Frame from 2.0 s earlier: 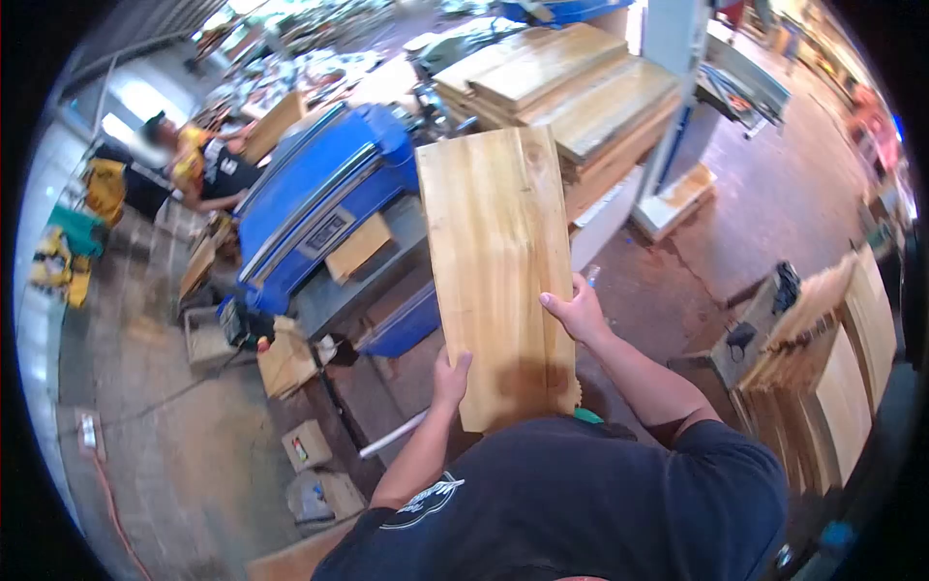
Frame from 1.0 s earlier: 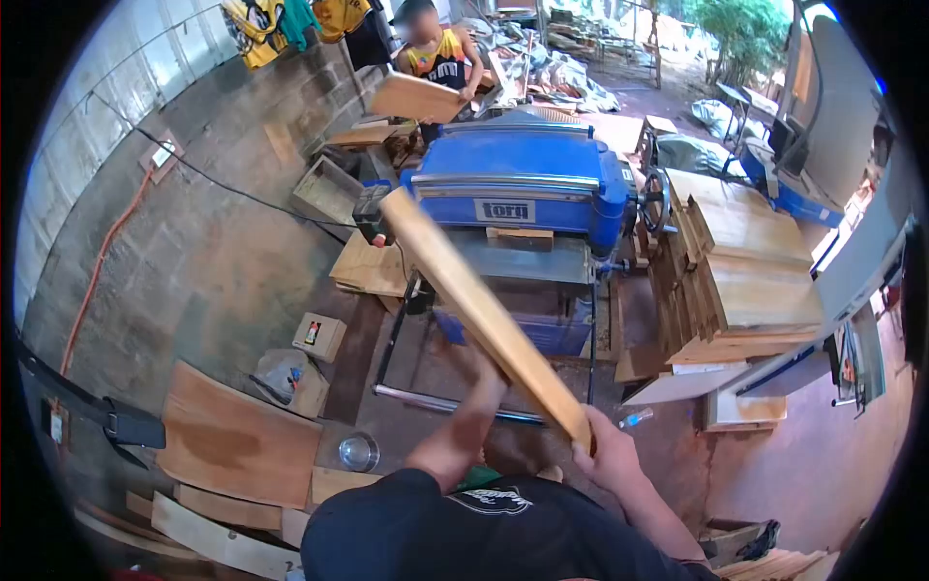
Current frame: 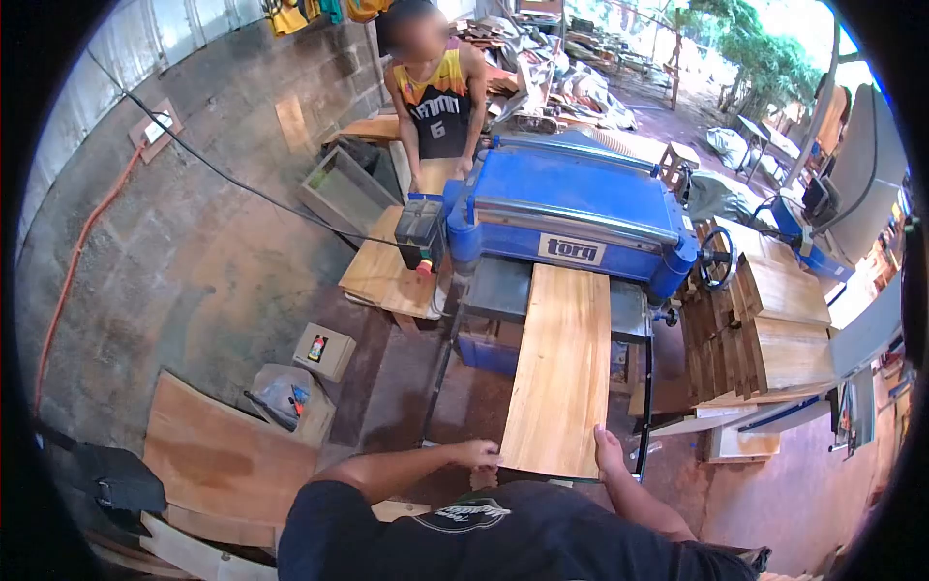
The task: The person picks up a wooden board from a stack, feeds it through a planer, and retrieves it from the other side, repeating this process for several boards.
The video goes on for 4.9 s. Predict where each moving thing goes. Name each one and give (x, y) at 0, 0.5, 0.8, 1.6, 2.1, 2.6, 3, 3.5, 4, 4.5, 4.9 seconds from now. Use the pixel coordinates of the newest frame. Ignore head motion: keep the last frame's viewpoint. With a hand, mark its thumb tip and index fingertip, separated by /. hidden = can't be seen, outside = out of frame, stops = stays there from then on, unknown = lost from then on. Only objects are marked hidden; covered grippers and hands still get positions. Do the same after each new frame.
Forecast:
light wooden board with a knot: (559, 366) (569, 366) (577, 365) (575, 354) (567, 337) (569, 326) (576, 322) (597, 324) (617, 305) stops
left hand: (504, 457)/(507, 453) (520, 455)/(503, 459) (523, 449)/(514, 443) (530, 418)/(520, 423) (532, 392)/(518, 398) (536, 371)/(526, 375) (537, 356)/(527, 368) (538, 349)/(516, 363) (524, 464)/(513, 458) (615, 463)/(613, 449) (596, 463)/(594, 452)
right hand: (598, 426)/(588, 433) (599, 426)/(588, 431) (600, 425)/(589, 428) (595, 414)/(585, 419) (594, 391)/(585, 397) (593, 374)/(585, 382) (616, 404)/(609, 414) (728, 411)/(722, 418) (752, 383)/(776, 360) (761, 372)/(769, 358) (763, 385)/(791, 383)

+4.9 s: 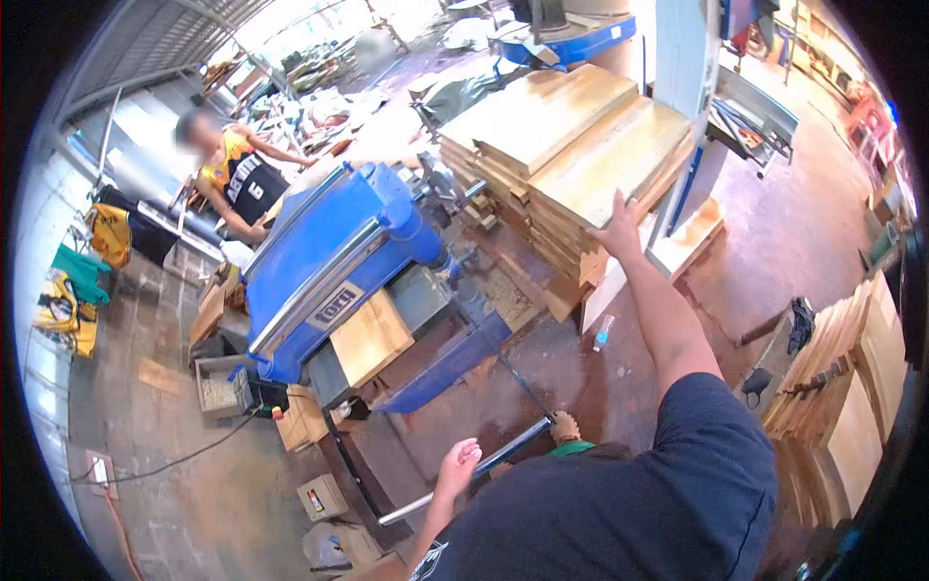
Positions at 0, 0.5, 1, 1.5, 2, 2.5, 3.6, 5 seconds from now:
wooden board with gray streaks: (613, 160) (616, 164) (580, 297) (553, 322) (447, 396) (408, 402) (392, 384) (384, 353)
left hand: (477, 452)/(474, 441) (455, 469)/(453, 460) (500, 325)/(515, 328) (528, 336)/(514, 332) (427, 414)/(431, 416) (421, 467)/(427, 462) (415, 453)/(408, 448) (381, 396)/(383, 399)
right hand: (588, 232)/(624, 193) (614, 209)/(611, 214) (601, 405)/(603, 397) (590, 386)/(585, 388) (503, 421)/(516, 420) (448, 416)/(460, 421) (447, 403)/(453, 412) (526, 321)/(531, 324)

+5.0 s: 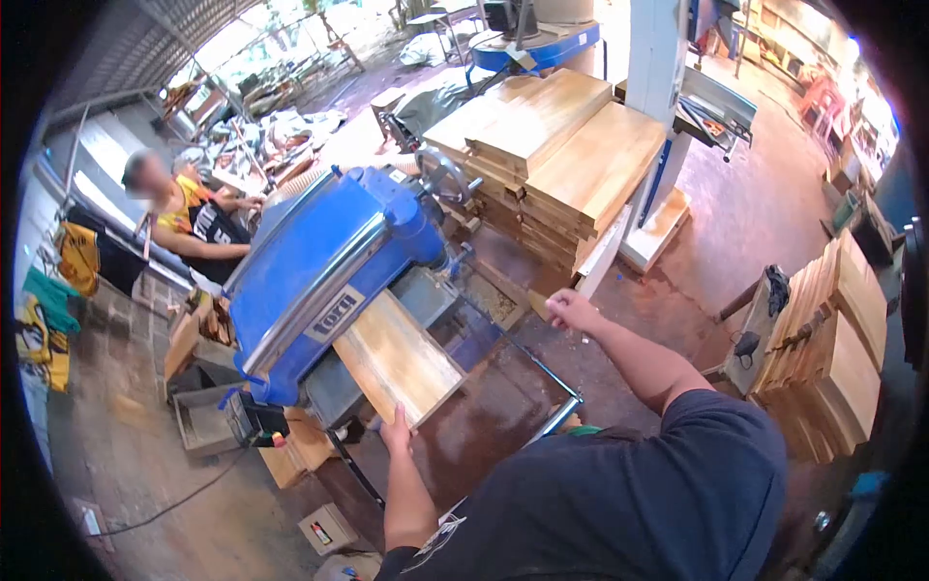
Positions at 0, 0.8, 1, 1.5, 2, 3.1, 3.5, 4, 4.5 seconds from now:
wooden board with gray streaks: (396, 357) (374, 336) (374, 336) (374, 336) (374, 336) (374, 336) (374, 336) (374, 336) hidden
light wooden board: (541, 116) (541, 115) (554, 115) (562, 134) (587, 245) (494, 342) (454, 404) (440, 405) (422, 404)
left hand: (398, 404)/(398, 408) (486, 474)/(471, 478) (472, 472)/(461, 476) (454, 422)/(444, 420) (541, 272)/(540, 278) (469, 360)/(459, 358) (456, 443)/(453, 438) (447, 504)/(436, 484) (467, 482)/(467, 476)
right hand: (546, 303)/(549, 307) (519, 166)/(527, 133) (550, 157)/(568, 130) (570, 173)/(573, 175) (629, 338)/(629, 317) (564, 372)/(562, 368) (510, 414)/(514, 412) (484, 419)/(493, 419) (496, 440)/(505, 438)

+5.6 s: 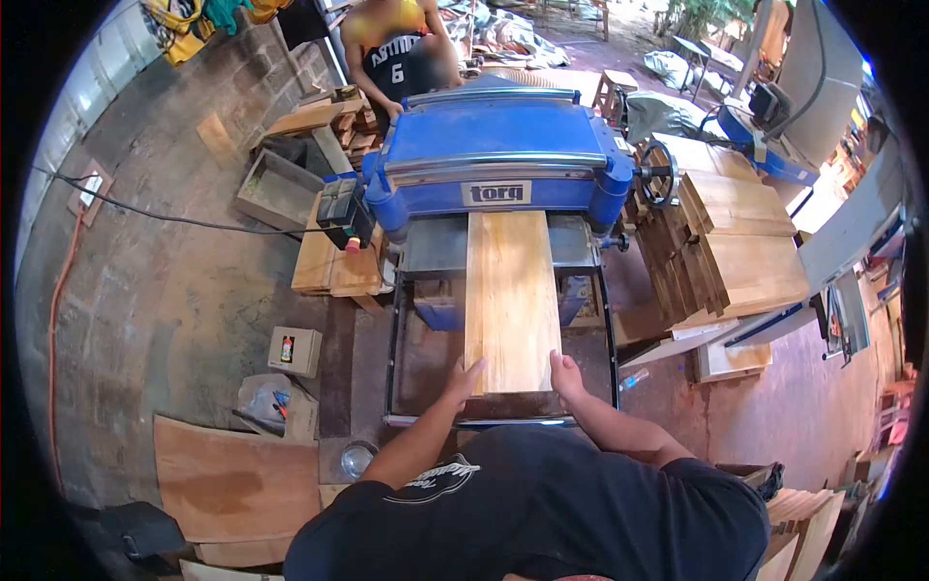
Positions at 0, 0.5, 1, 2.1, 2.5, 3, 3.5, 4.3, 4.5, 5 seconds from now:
light wooden board: (512, 299) (510, 287) (511, 278) (509, 239) stops
light wooden board: (759, 272) (759, 272) (759, 272) (764, 271) (760, 271) (767, 270) (756, 292) (715, 341) (703, 310) (581, 281)
left hand: (483, 361)/(477, 357) (482, 333)/(474, 333) (483, 315)/(470, 319) (571, 374)/(565, 373) (565, 354)/(560, 351) (557, 375)/(550, 373) (626, 325)/(620, 325) (705, 343)/(696, 335) (689, 331)/(681, 320) (545, 304)/(550, 293)
right hand: (555, 351)/(545, 361) (548, 328)/(545, 337) (563, 326)/(560, 336) (726, 298)/(754, 293) (724, 307)/(752, 299) (741, 306)/(770, 291) (751, 326)/(748, 324) (732, 381)/(726, 378) (728, 363)/(721, 354) (664, 357)/(662, 321)

